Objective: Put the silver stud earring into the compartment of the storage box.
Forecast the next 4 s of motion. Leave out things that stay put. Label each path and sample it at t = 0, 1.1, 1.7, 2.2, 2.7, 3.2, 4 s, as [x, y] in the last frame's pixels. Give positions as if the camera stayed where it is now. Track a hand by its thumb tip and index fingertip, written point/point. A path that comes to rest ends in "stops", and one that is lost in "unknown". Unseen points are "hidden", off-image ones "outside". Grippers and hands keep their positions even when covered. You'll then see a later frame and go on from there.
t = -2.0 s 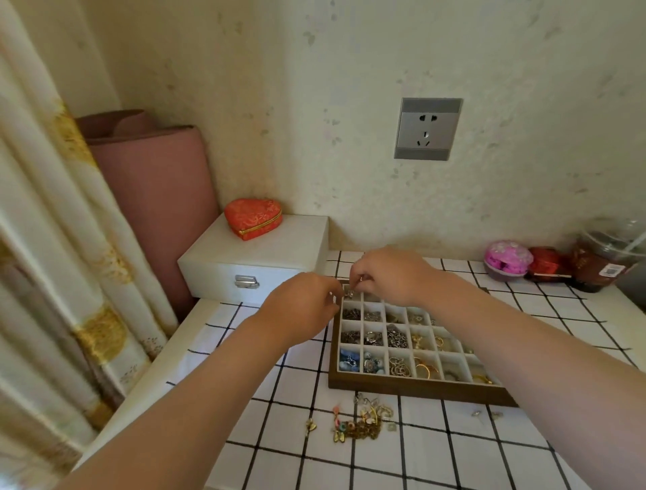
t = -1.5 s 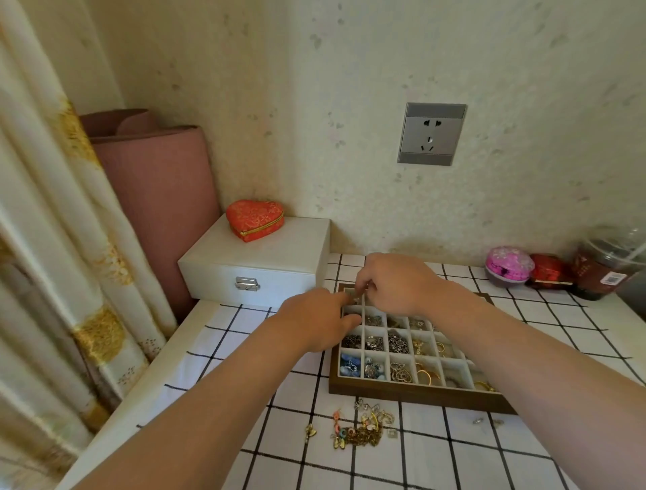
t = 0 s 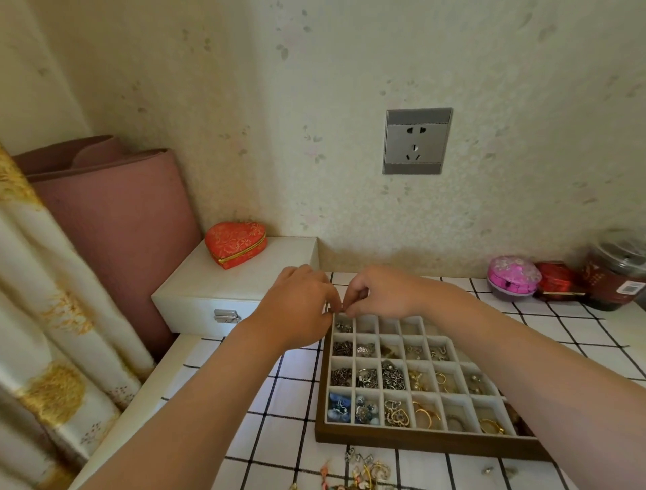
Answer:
small silver stud earring: [338, 309] [366, 306] [371, 307] [362, 307] [356, 292] [349, 276] [335, 325]
left hand: [336, 307]/[345, 304] [342, 315]/[350, 317] [366, 316]/[373, 312] [361, 293]/[356, 296] [345, 295]/[349, 288] [350, 275]/[350, 281] [345, 329]/[345, 314]
right hand: [342, 313]/[340, 311] [370, 303]/[365, 301] [380, 298]/[368, 306] [369, 308]/[359, 307] [360, 326]/[363, 324] [354, 284]/[346, 273] [343, 320]/[344, 324]

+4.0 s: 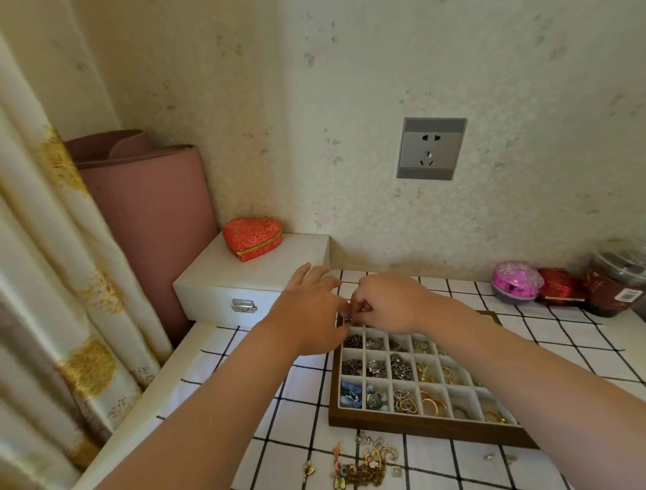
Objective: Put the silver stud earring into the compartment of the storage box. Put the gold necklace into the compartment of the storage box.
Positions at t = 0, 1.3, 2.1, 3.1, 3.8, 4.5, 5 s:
gold necklace with pink charms: [360, 470] [366, 444] [362, 412] [366, 353] [396, 307] [431, 337] [407, 276]
left hand: [356, 323]/[355, 309] [347, 478]/[356, 468] [362, 418]/[374, 407] [321, 292]/[321, 308] [357, 271]/[345, 293] [429, 290]/[434, 308] [379, 183]/[382, 201]
right hand: [354, 315]/[353, 319] [376, 480]/[371, 470] [369, 386]/[368, 414] [394, 364]/[398, 388] [449, 287]/[433, 305] [425, 276]/[419, 298] [389, 352]/[376, 331]

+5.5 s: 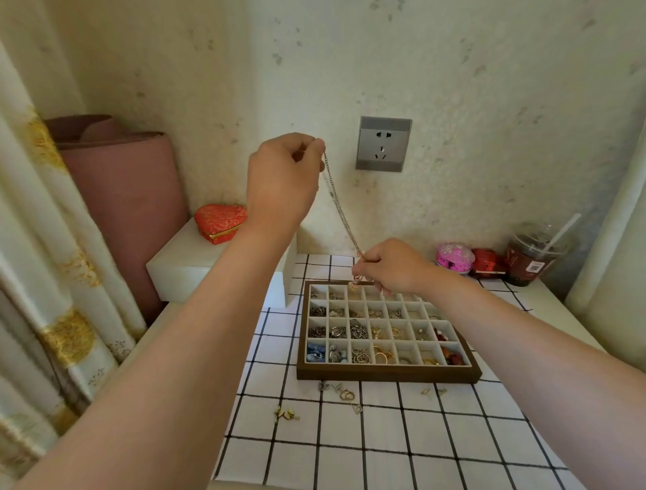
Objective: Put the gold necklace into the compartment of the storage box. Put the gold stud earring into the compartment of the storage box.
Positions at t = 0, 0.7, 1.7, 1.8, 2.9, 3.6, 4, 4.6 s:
gold necklace with pink charms: [343, 220] [363, 244] [355, 284] [356, 285] hidden [354, 297] stops
gold stud earring: [289, 415] [289, 415] [289, 415] [289, 415] [289, 415] [289, 415] [291, 410] [339, 350]
left hand: [318, 141]/[330, 153] [361, 182]/[367, 193] [357, 246]/[360, 251] [359, 247]/[362, 253] [340, 298]/[344, 285] [292, 365]/[292, 364] [283, 419]/[282, 410] [331, 371]/[324, 368]
right hand: [353, 267]/[363, 280] [351, 282]/[356, 286] [364, 285]/[351, 277] [369, 289]/[354, 284] [371, 286]/[347, 296] [316, 364]/[301, 363] [281, 421]/[277, 408] [337, 352]/[335, 352]

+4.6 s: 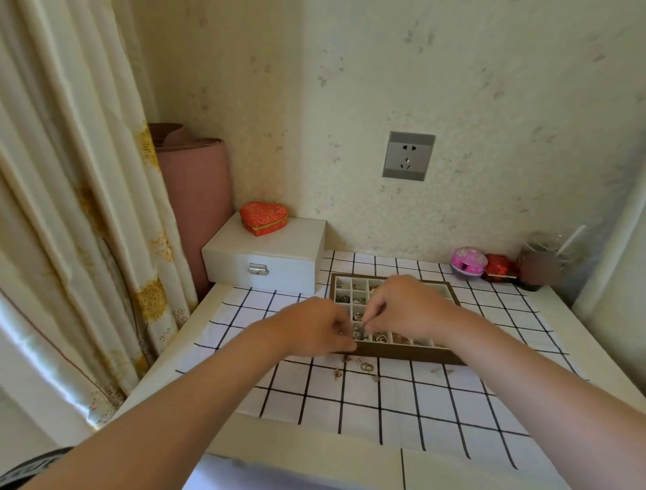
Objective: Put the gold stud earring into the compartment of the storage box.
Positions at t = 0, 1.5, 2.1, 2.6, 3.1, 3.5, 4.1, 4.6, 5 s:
gold stud earring: [338, 373] [338, 373] [334, 370] [354, 282] [387, 251] [400, 277] [392, 285] [389, 283] hidden
left hand: [356, 343]/[350, 341] [352, 321]/[349, 308] [328, 374]/[326, 368] [355, 285]/[355, 279] [386, 244]/[386, 251] [384, 298]/[381, 276] [390, 303]/[388, 278] [385, 303]/[387, 283] [350, 334]/[348, 326]
right hand: [362, 328]/[360, 327] [367, 311]/[362, 314] [341, 365]/[335, 368] [355, 281]/[354, 279] [390, 250]/[388, 252] [399, 281]/[397, 286] [394, 286]/[395, 290] [393, 281]/[393, 291] [360, 320]/[362, 328]

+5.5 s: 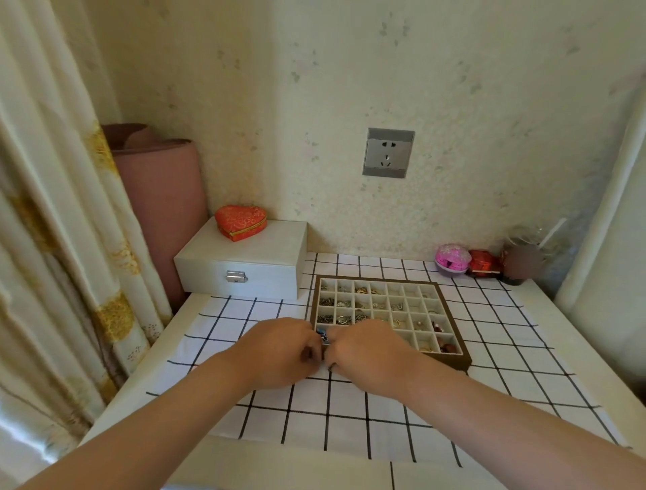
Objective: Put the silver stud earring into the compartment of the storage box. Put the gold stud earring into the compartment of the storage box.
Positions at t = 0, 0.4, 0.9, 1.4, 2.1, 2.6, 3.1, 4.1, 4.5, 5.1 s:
silver stud earring: [327, 364] [323, 335] [362, 259] [380, 239] [389, 261] [401, 274] [400, 296] hidden hidden hidden
gold ring-shaped earring: [354, 375] [354, 375] [354, 375] [354, 375] [354, 375] [354, 375] [354, 375] [354, 375] [354, 375] [361, 345]
left hand: [321, 361]/[323, 361] [324, 332]/[329, 336] [361, 260]/[364, 257] [380, 234]/[379, 234] [383, 284]/[391, 285] [398, 312]/[403, 304] [396, 312]/[403, 301] [378, 312]/[382, 311] [344, 354]/[358, 360] [363, 350]/[364, 341]
right hand: [340, 355]/[339, 365] [324, 333]/[321, 337] [364, 259]/[359, 258] [383, 236]/[379, 236] [392, 259]/[391, 261] [403, 270]/[401, 273] [401, 292]/[400, 296] [394, 305]/[383, 310] [358, 360]/[353, 365] [359, 345]/[359, 346]

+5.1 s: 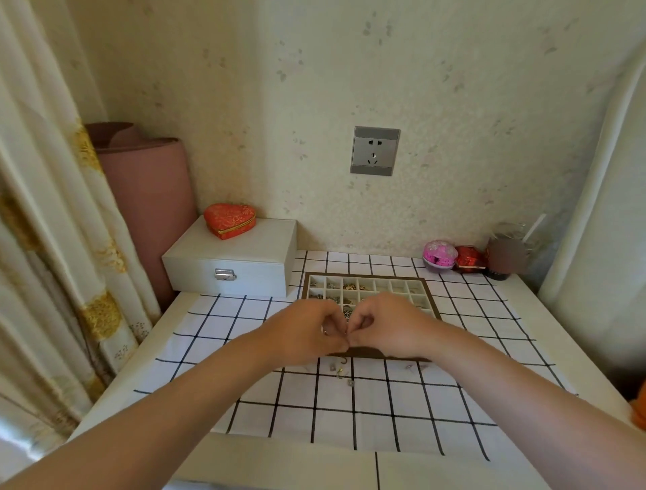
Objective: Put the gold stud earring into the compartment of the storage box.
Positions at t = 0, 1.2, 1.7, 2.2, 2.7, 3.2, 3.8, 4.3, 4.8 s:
gold ring-shaped earring: [347, 339] [413, 283] hidden hidden hidden hidden hidden hidden hidden
small gold hoop stud earring: [339, 370] [339, 370] [339, 370] [339, 370] [340, 367] [354, 346] [368, 285] [416, 267] [411, 286]
left hand: [349, 344]/[349, 335] [400, 308]/[394, 278] [382, 302]/[384, 281] [340, 351]/[338, 352] [329, 363]/[340, 362] [346, 337]/[348, 331] [381, 286]/[367, 278] [396, 277]/[395, 268] [392, 305]/[389, 277]
right hand: [345, 339]/[345, 340] [413, 281]/[411, 286] [408, 278]/[401, 282] [344, 356]/[339, 358] [339, 367]/[340, 366] [355, 346]/[362, 357] [369, 287]/[368, 289] [416, 263]/[415, 268] [413, 282]/[410, 286]

